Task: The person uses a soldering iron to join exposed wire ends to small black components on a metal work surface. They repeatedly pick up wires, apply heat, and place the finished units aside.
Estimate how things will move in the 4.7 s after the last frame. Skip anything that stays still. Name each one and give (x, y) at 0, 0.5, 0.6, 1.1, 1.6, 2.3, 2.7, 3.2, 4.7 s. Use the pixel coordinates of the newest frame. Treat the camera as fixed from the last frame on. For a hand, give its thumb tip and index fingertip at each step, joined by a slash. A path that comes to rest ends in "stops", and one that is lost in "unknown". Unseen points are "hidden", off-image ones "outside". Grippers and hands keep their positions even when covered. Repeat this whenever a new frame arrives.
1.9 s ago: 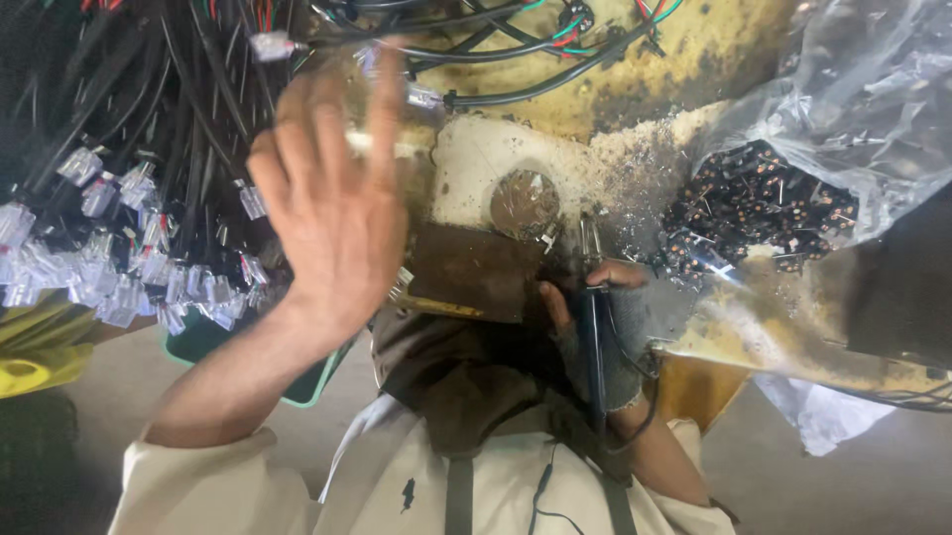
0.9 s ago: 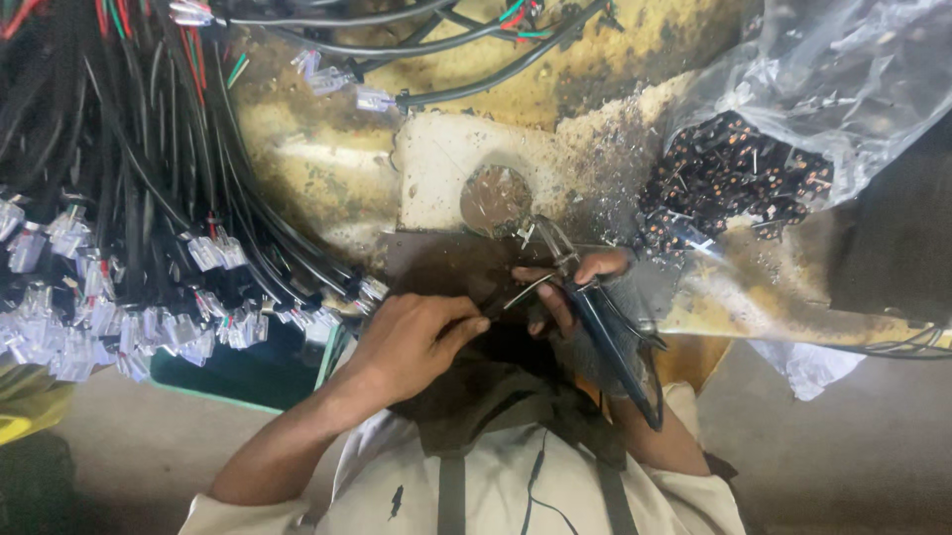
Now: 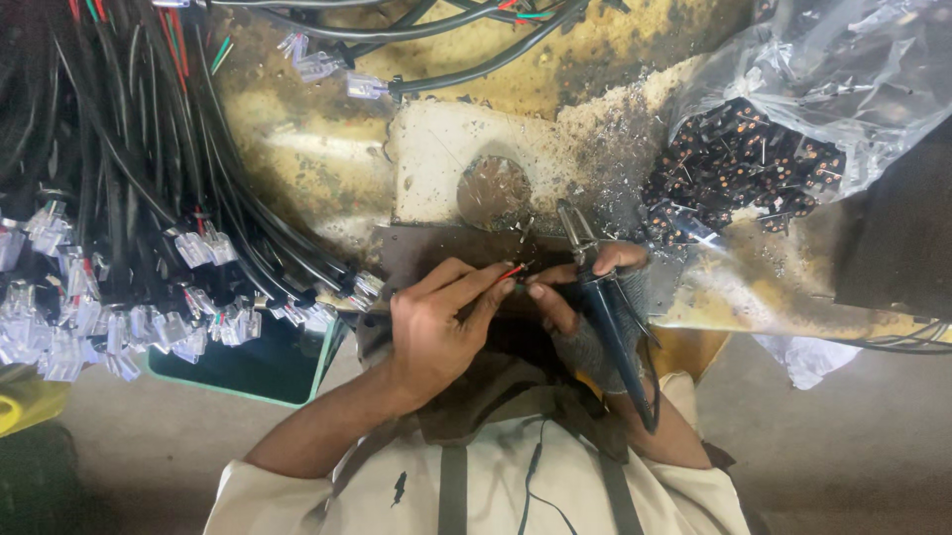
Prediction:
soldering iron with dark blue handle: (607, 308) (604, 309) (602, 310) (561, 333) (585, 375) (584, 374) (580, 378) (598, 375) (595, 320)
black cable with clear connector: (424, 308) (423, 313) (423, 318) (405, 296) (418, 319) (426, 316) (426, 317) (426, 321) (420, 315)
left hand: (506, 284)/(502, 266) (509, 292)/(500, 280) (505, 289)/(495, 281) (481, 254)/(470, 254) (504, 286)/(492, 282) (514, 285)/(494, 281) (514, 286)/(493, 284) (513, 289)/(492, 287) (500, 287)/(496, 277)
right hand: (535, 285)/(577, 266) (536, 283)/(582, 264) (537, 287)/(579, 269) (519, 305)/(559, 291) (560, 329)/(573, 315) (559, 333)/(562, 339) (577, 328)/(593, 346) (576, 329)/(591, 332) (525, 284)/(527, 278)

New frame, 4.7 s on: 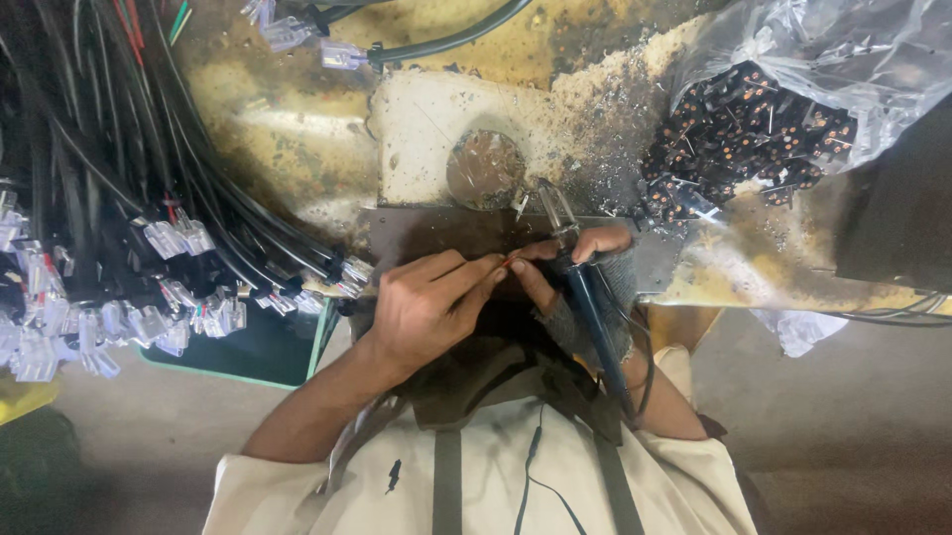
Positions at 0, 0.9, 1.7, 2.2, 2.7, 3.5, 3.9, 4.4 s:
soldering iron with dark blue handle: (592, 297) (544, 306) (563, 308) (551, 350) (568, 354) (574, 357) (588, 350) (609, 308)
right hand: (520, 262)/(523, 256) (491, 277)/(535, 267) (527, 289)/(560, 255) (539, 310)/(559, 288) (544, 310)/(558, 300) (568, 301)/(578, 305) (563, 310)/(572, 303) (566, 286)/(597, 272)

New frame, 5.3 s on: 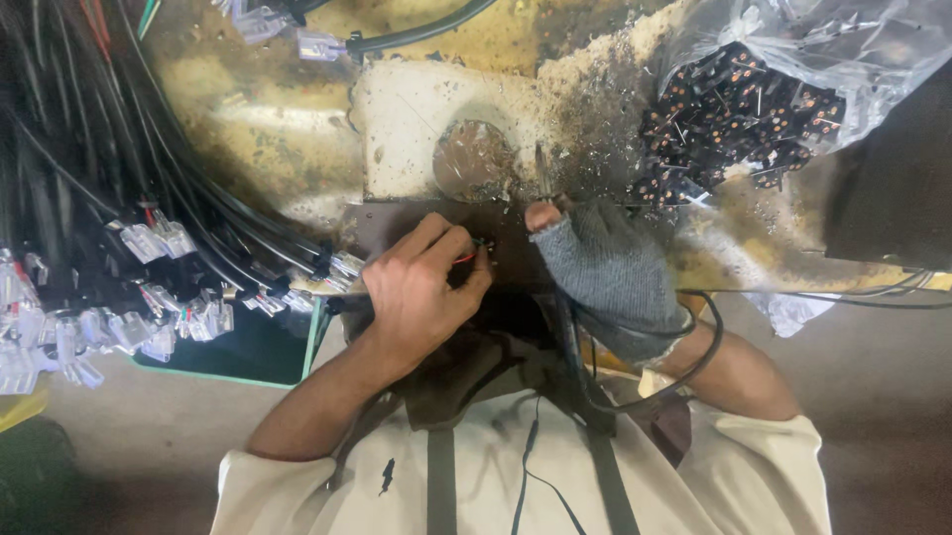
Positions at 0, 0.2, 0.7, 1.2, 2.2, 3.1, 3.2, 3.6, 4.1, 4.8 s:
soldering iron with dark blue handle: (559, 275) (530, 290) (570, 291) (560, 290) (565, 270) (644, 265) (651, 268) (590, 280) (591, 272) (592, 283)
black cable with clear connector: (393, 294) (394, 295) (395, 295) (398, 292) (289, 129) hidden hidden hidden hidden hidden
black cable with clear connector: hidden hidden hidden hidden hidden (471, 289) (473, 320) (423, 323) (408, 296) (418, 301)
small black component: (486, 247) (486, 247) (486, 247) (485, 244) (501, 46) hidden hidden hidden hidden hidden
small black component: hidden (530, 240) (518, 238) (501, 253) hidden (491, 242) stops
left hand: (483, 252)/(463, 258) (484, 257)/(464, 261) (484, 252)/(463, 261) (482, 250)/(463, 258) (379, 156)/(401, 97) (414, 308)/(422, 298) (476, 334)/(475, 309) (484, 312)/(459, 311) (496, 270)/(487, 262) (498, 259)/(490, 256)
right hand: (556, 227)/(548, 215) (538, 251)/(526, 240) (521, 236)/(562, 232) (510, 257)/(558, 233) (508, 230)/(554, 221) (605, 219)/(634, 204) (585, 224)/(644, 207) (521, 260)/(582, 228) (525, 249)/(582, 223) (519, 254)/(527, 252)

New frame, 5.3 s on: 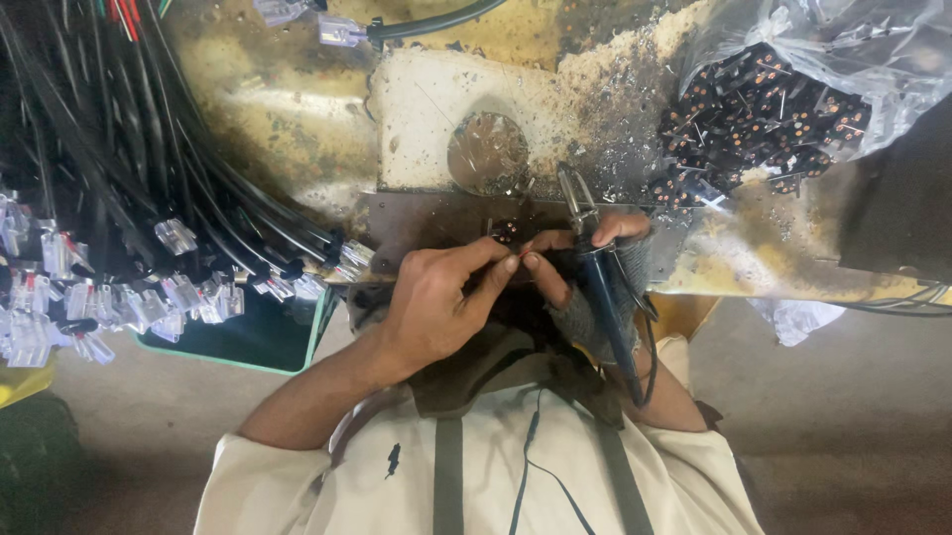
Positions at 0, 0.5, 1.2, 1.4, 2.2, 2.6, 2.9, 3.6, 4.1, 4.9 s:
soldering iron with dark blue handle: (599, 285) (578, 290) (543, 289) (561, 294) (599, 327) (571, 341) (600, 334) (583, 343) (575, 322) (567, 296)
black cable with clear connector: (424, 294) (408, 284) (395, 253) (404, 266) (420, 289) stops
left hand: (512, 265)/(510, 256) (479, 243)/(469, 231) (462, 198)/(451, 198) (475, 217)/(463, 219) (496, 253)/(484, 245) (499, 257)/(485, 251) (500, 255)/(484, 251) (500, 256)/(484, 254) (496, 253)/(481, 251) (491, 266)/(485, 243)
right hand: (528, 252)/(541, 248) (524, 254)/(547, 248) (506, 262)/(535, 252) (508, 266)/(558, 247) (575, 283)/(591, 285) (567, 297)/(574, 302) (586, 296)/(601, 290) (563, 306)/(575, 304) (546, 298)/(571, 285) (518, 271)/(547, 256)

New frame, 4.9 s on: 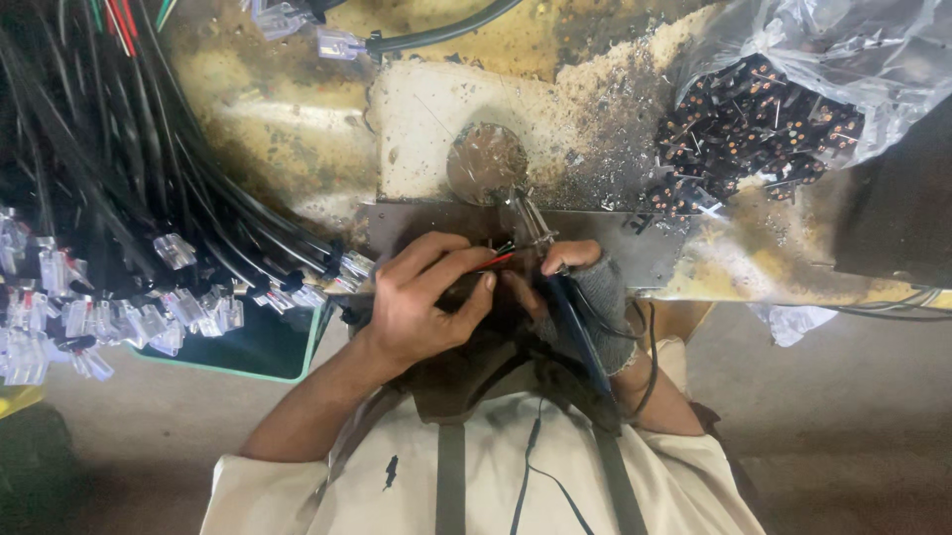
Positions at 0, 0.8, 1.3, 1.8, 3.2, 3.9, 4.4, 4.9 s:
soldering iron with dark blue handle: (565, 302) (572, 301) (574, 308) (549, 308) (557, 351) (564, 353) (588, 354) (588, 353)
black cable with clear connector: (416, 300) (389, 285) (392, 294) (411, 312) (408, 297) stops
left hand: (490, 274)/(483, 251) (459, 227)/(452, 235) (477, 244)/(461, 255) (489, 275)/(484, 269) (494, 261)/(479, 263) (496, 267)/(473, 270) stops
right hand: (516, 277)/(545, 262) (514, 265)/(544, 253) (508, 281)/(552, 267) (499, 279)/(534, 268) (552, 308)/(566, 307) (545, 312)/(557, 315) (548, 308)/(572, 311) (552, 307)/(556, 315)

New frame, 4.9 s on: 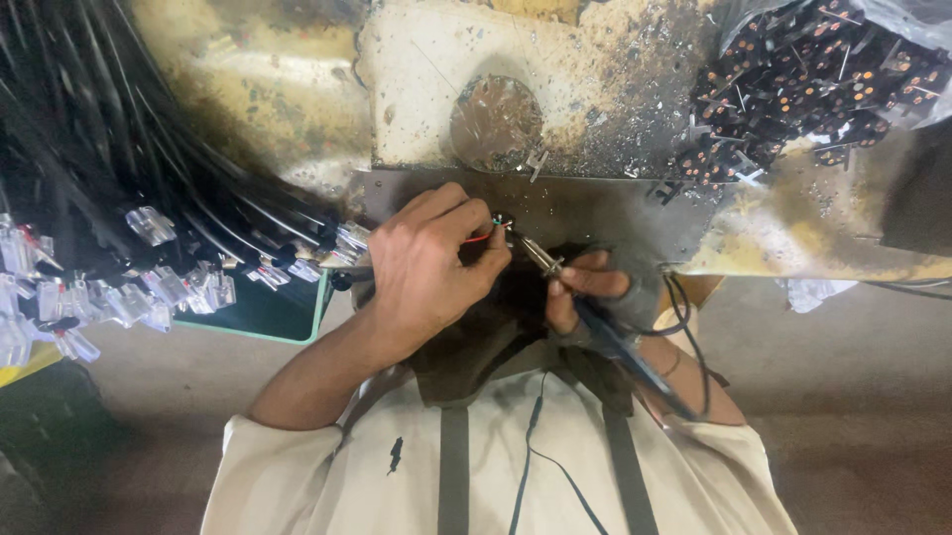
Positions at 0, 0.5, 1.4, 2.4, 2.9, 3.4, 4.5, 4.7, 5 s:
soldering iron with dark blue handle: (599, 322) (584, 308) (663, 262) (625, 276) (606, 269) (590, 268) (645, 252) (604, 258) (610, 255)
black cable with clear connector: (405, 267) (404, 268) (409, 262) (419, 264) (421, 265) (398, 293) hidden hidden hidden
black cable with clear connector: hidden hidden hidden hidden hidden hidden (462, 288) (439, 277) (424, 263)
small black component: hidden hidden (595, 211) (553, 224) (537, 224) hidden (522, 209) stops
left hand: (500, 230)/(478, 237) (500, 229)/(476, 236) (500, 226)/(477, 231) (514, 228)/(493, 235) (515, 230)/(497, 232) (465, 272)/(433, 235) (478, 291)/(481, 267) (508, 258)/(503, 245) (502, 240)/(498, 230)
right hand: (563, 274)/(567, 283) (557, 279)/(580, 271) (592, 229)/(635, 193) (560, 228)/(586, 216) (543, 225)/(567, 228) (536, 225)/(560, 229) (576, 213)/(607, 201) (533, 229)/(545, 218) (534, 227)/(530, 223)

